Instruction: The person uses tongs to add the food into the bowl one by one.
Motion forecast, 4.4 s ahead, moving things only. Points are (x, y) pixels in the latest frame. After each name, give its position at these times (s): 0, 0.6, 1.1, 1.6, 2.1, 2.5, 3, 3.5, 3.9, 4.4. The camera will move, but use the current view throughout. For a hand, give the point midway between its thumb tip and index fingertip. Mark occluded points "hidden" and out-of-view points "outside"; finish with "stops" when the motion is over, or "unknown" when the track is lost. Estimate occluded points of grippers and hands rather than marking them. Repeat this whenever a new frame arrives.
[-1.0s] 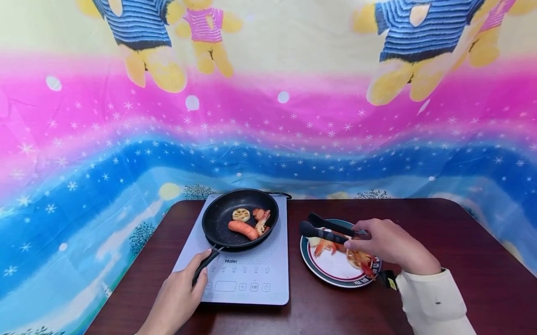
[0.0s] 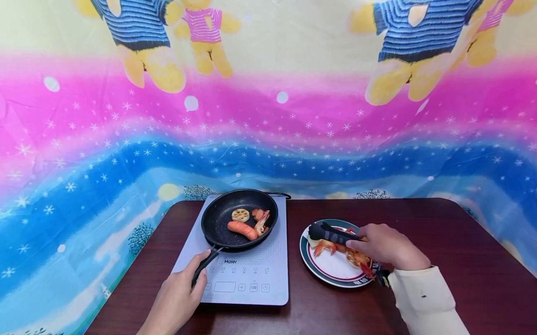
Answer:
black kitchen tongs: (342, 237) (335, 242) (335, 245) (337, 244) (343, 248) (342, 252) (342, 252) (343, 251) (342, 251) (335, 228)
pale yellow food wedge: (312, 242) (312, 248) (313, 252) (313, 254) (313, 254) (310, 248) (309, 246) (309, 244) (308, 243) (298, 213)
right hand: (354, 247) (346, 250) (346, 255) (348, 253) (353, 254) (353, 257) (352, 260) (356, 260) (355, 259) (344, 237)

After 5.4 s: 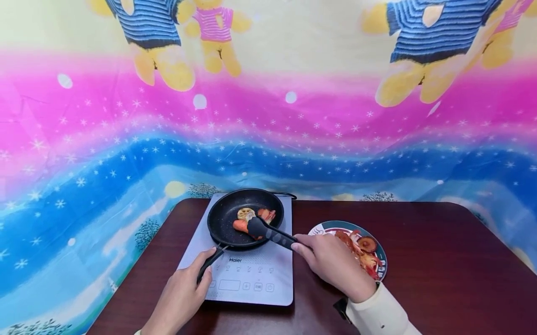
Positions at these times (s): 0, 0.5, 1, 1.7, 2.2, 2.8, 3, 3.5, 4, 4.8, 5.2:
black kitchen tongs: (287, 240) (271, 242) (268, 239) (264, 235) (290, 232) (354, 227) (362, 233) (364, 246) (365, 257) (350, 250) (345, 248)
pale yellow food wedge: (250, 218) (236, 221) (236, 225) (236, 238) stops
orange-yellow shrimp: (339, 255) (339, 255) (339, 255) (339, 255) (339, 255) (339, 255) (339, 255) (339, 255) (339, 255) (326, 236) (324, 233)
right hand: (296, 243) (279, 246) (278, 248) (277, 244) (303, 241) (372, 246) (380, 251) (387, 260) (389, 268) (365, 264) (362, 265)

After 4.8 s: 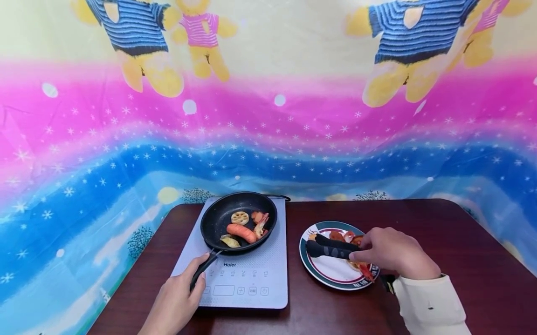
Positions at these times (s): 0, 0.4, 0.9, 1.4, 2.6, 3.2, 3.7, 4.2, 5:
black kitchen tongs: (342, 249) (337, 248) (341, 249) (343, 247) (264, 230) (242, 235) (277, 211) (355, 220) (358, 245)
orange-yellow shrimp: (313, 237) (311, 234) (308, 238) (309, 238) (226, 209) (211, 227) (219, 229) stops
right hand: (357, 262) (354, 264) (356, 261) (357, 259) (276, 241) (254, 246) (290, 229) (370, 233) (374, 257)

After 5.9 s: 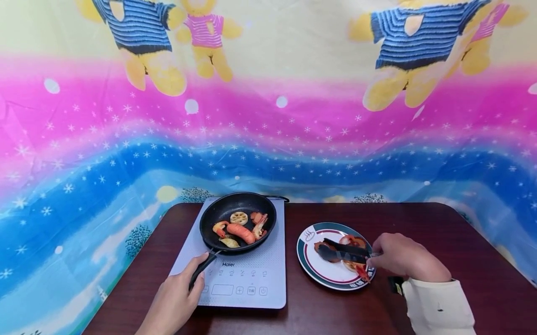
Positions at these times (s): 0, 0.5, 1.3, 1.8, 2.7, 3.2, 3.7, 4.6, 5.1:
black kitchen tongs: (352, 253) (352, 252) (330, 221) (274, 224) (262, 227) (272, 221) (344, 203) (378, 237) (364, 245)
brown chicken wing: (322, 249) (324, 251) (299, 206) (248, 208) (245, 221) stops
red and white shrimp: (343, 247) (343, 247) (343, 247) (343, 247) (343, 247) (343, 247) (343, 247) (343, 247) (331, 253)
right hand: (372, 267) (371, 266) (343, 239) (292, 241) (273, 242) (288, 237) (355, 221) (395, 248) (380, 256)

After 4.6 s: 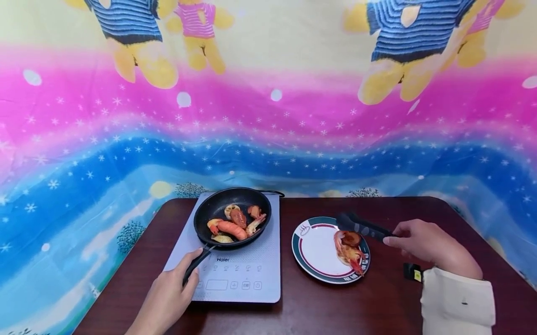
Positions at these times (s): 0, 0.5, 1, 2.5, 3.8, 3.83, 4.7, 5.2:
black kitchen tongs: (373, 232) (359, 240) (350, 246) (343, 249) (344, 257) stops
red and white shrimp: (339, 245) (325, 249) (324, 252) (311, 256) (316, 257) (316, 257) (312, 258) (312, 260)
right hand: (390, 243) (375, 251) (368, 257) (363, 259) (364, 263) (363, 263) (359, 260) (357, 264)

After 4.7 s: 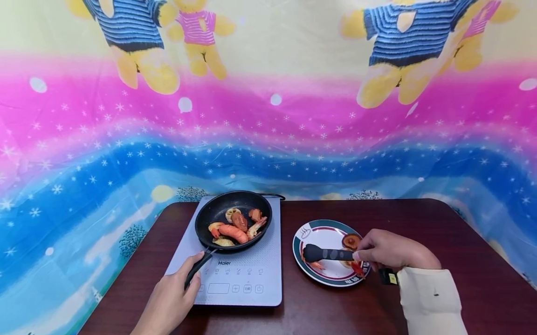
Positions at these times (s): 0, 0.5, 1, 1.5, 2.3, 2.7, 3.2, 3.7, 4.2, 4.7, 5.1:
black kitchen tongs: (342, 255) (341, 259) (339, 253) (332, 227) (264, 212) (264, 214) (275, 210) (337, 207) (376, 230) (390, 253) (387, 259)
red and white shrimp: (312, 261) (312, 262) (309, 259) (297, 222) (246, 211) stops
right hand: (359, 262) (357, 266) (355, 261) (344, 239) (277, 225) (275, 227) (289, 223) (349, 221) (392, 236) (410, 260) (408, 268)

